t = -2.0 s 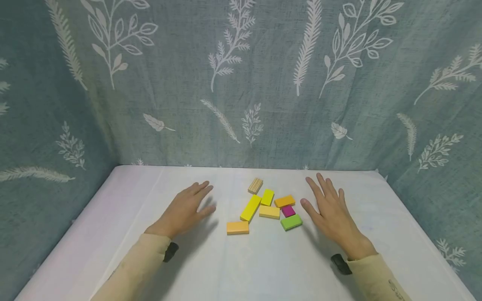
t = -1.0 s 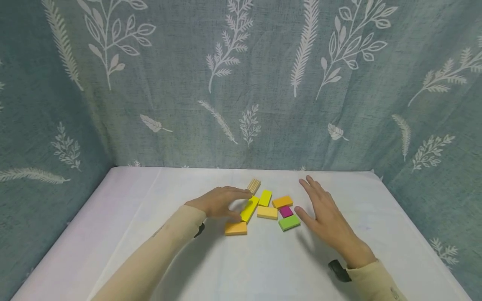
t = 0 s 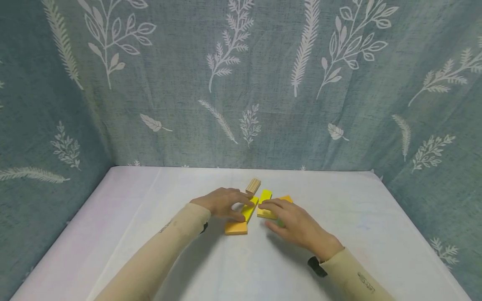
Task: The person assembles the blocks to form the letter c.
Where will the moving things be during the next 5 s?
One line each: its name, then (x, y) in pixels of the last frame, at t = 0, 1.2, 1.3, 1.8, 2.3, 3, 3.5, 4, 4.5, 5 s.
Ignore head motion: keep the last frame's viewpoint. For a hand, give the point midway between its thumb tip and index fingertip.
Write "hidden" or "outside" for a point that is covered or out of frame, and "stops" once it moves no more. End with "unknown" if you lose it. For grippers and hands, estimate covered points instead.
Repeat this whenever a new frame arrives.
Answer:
long yellow block: (249, 210) (230, 208) (229, 208) (227, 208) (206, 211) (202, 217) stops
pale yellow block: (267, 213) (267, 214) (266, 214) (265, 215) (264, 214) (254, 203) (238, 199) (225, 194) (216, 195) (216, 195)
left hand: (243, 212) (226, 211) unknown
right hand: (256, 215) (261, 214) (260, 215) (259, 216) (259, 215) (247, 203) (232, 199) (219, 193) (210, 194) (208, 196)

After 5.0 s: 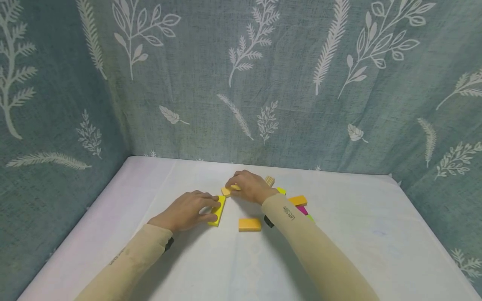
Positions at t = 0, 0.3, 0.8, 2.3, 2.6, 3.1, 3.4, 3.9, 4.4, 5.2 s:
right hand: (223, 191) (223, 191) (223, 191) (230, 191) (233, 195) (241, 195) (243, 197) (243, 212) (241, 223) (245, 223)

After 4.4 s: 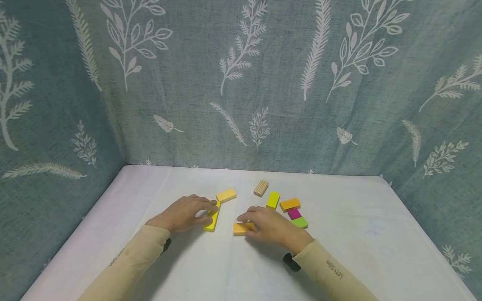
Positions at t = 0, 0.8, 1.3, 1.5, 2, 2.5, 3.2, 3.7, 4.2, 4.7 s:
light orange block: (244, 229) (246, 226) (250, 219) (250, 218) (242, 220) (231, 224) (220, 242) (220, 245) (216, 245) (215, 243)
right hand: (235, 227) (239, 227) (244, 220) (244, 219) (235, 221) (223, 226) (213, 244) (216, 250) (211, 250) (211, 247)

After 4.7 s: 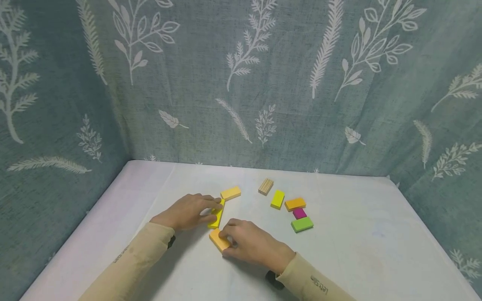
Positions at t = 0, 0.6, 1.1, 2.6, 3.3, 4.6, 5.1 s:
right hand: (216, 245) (216, 244) (216, 244) (248, 200) (257, 182) (258, 189) (258, 189)

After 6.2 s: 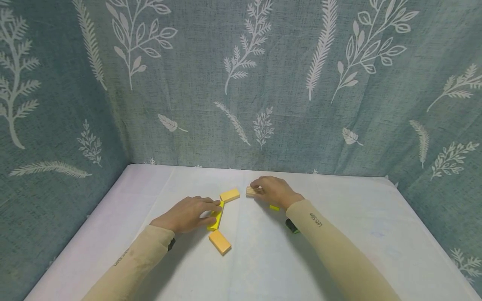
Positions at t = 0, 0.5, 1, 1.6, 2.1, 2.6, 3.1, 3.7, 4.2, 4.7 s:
right hand: (246, 192) (245, 193) (243, 193) (240, 194) (240, 194) (246, 189) (254, 188) (269, 198) (269, 202) (268, 203)

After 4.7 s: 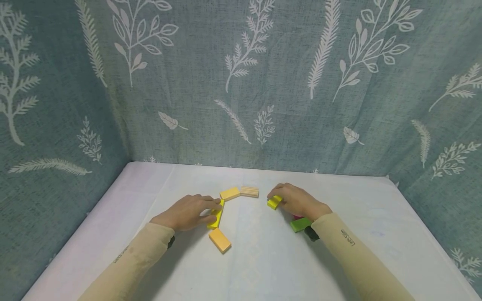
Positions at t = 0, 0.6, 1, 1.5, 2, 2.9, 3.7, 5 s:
short bright yellow block: (275, 201) (276, 198) (276, 196) (272, 195) (267, 201) (251, 221) (250, 239) (244, 255)
right hand: (269, 202) (269, 199) (268, 196) (265, 195) (260, 201) (243, 221) (240, 238) (236, 256)

